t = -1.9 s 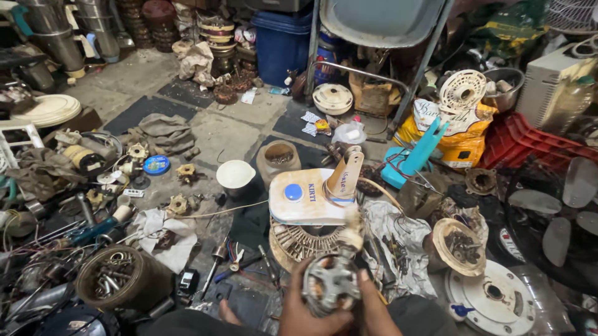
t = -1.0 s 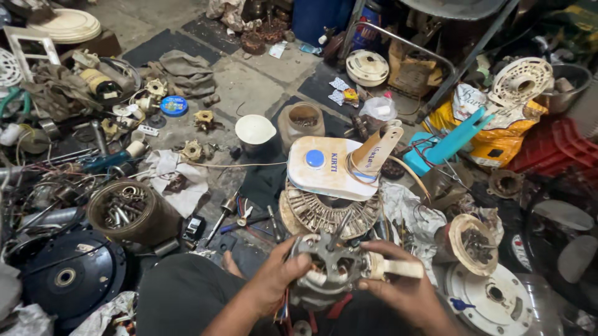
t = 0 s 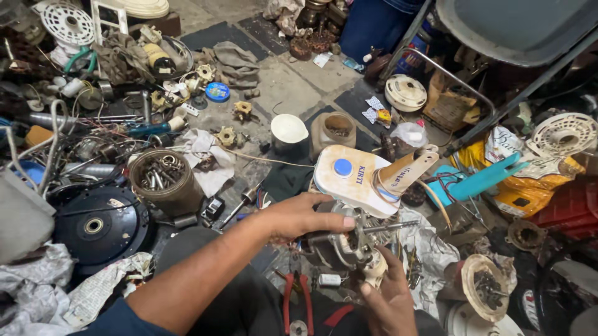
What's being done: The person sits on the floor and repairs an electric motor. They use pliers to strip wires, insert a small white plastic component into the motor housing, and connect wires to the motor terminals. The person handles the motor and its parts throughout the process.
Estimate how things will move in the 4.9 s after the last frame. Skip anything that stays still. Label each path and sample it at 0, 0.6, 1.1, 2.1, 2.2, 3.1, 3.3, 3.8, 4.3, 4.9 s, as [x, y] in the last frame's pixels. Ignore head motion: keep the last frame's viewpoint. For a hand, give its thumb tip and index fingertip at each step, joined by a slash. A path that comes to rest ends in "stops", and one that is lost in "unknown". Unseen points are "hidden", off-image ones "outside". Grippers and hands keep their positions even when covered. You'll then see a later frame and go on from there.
metal fan motor with white plastic bracket: [338, 238] [339, 239] [341, 239] [340, 235] [340, 238] [387, 199] [369, 193] [364, 198] [352, 203] [344, 202]
left hand: [345, 226]/[330, 201] [341, 220]/[339, 209] [340, 217]/[343, 213] [352, 208]/[340, 209] [354, 205]/[350, 216] [366, 183]/[398, 170] [348, 171]/[377, 166] [325, 174]/[359, 168] [315, 172]/[358, 172] [304, 168]/[352, 172]
right hand: [366, 286]/[377, 248] [361, 281]/[376, 250] [365, 278]/[369, 252] [366, 263]/[373, 247] [365, 261]/[377, 245] [396, 228]/[363, 225] [403, 225]/[366, 220] [350, 241]/[368, 220] [365, 237]/[354, 216] [357, 241]/[347, 229]

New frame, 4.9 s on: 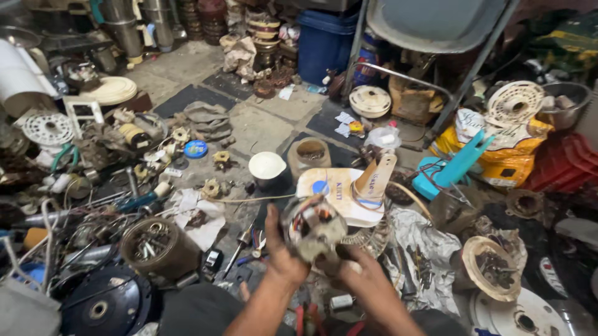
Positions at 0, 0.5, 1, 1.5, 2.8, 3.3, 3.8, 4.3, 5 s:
metal fan motor with white plastic bracket: [316, 230] [314, 225] [326, 215] [340, 188] [319, 204] [323, 195] [335, 211] [327, 228] [278, 228]
left hand: [266, 209]/[314, 199] [266, 210]/[299, 198] [285, 181]/[323, 179] [300, 160]/[329, 156] [273, 171]/[327, 168] [269, 182]/[304, 165] [291, 194]/[323, 182] [284, 195]/[326, 190] [250, 197]/[292, 202]
right hand: [340, 263]/[330, 253] [326, 267]/[337, 245] [334, 257]/[338, 247] [340, 237]/[349, 218] [341, 243]/[341, 229] [334, 255]/[354, 212] [349, 233]/[336, 229] [349, 241]/[331, 249] [338, 276]/[336, 281]

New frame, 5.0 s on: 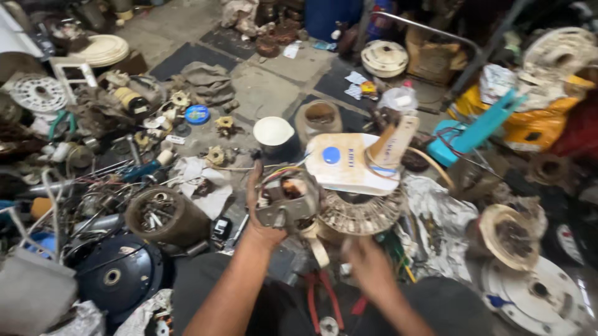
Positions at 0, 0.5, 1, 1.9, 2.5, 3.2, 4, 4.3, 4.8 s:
metal fan motor with white plastic bracket: [286, 199] [247, 215] [228, 209] [245, 206] [269, 222] [245, 204] [305, 227] [315, 234] [322, 248]
red-handled pliers: [320, 289] [320, 289] [306, 295] [332, 249] [324, 241] [336, 297] [328, 294] stops
left hand: [255, 165]/[302, 171] [222, 184]/[255, 178] [212, 190]/[240, 178] [230, 176]/[261, 180] [243, 174]/[274, 185] [248, 189]/[266, 188] [293, 187]/[318, 181] [312, 196]/[332, 206] [313, 207]/[337, 211]
right hand: [347, 247]/[344, 251] [326, 290]/[332, 281] [330, 314]/[331, 288] [346, 289]/[342, 264] [372, 276]/[346, 242] [347, 315]/[344, 288] [353, 227]/[352, 216] [356, 241]/[362, 212] [377, 233]/[365, 222]

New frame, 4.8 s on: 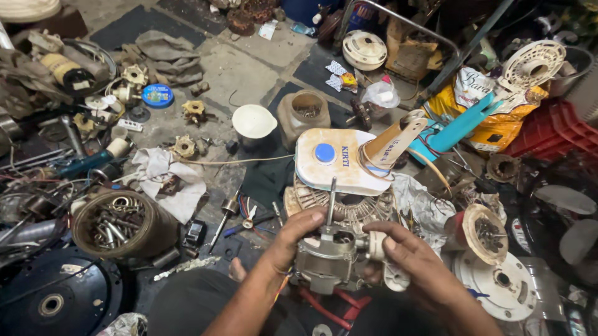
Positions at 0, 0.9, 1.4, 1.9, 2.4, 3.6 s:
metal fan motor with white plastic bracket: [327, 259] [334, 266] [341, 263] [335, 272] [334, 284] outside
left hand: [318, 216]/[341, 218] [325, 222]/[341, 223] [326, 214]/[342, 225] [320, 225]/[336, 235] [342, 301]/[329, 254] outside/[334, 307]
right hand: [388, 242]/[367, 228] [398, 237]/[371, 237] [397, 255]/[386, 230] [384, 263]/[376, 240] [339, 270]/[338, 257] [342, 326]/[334, 302]

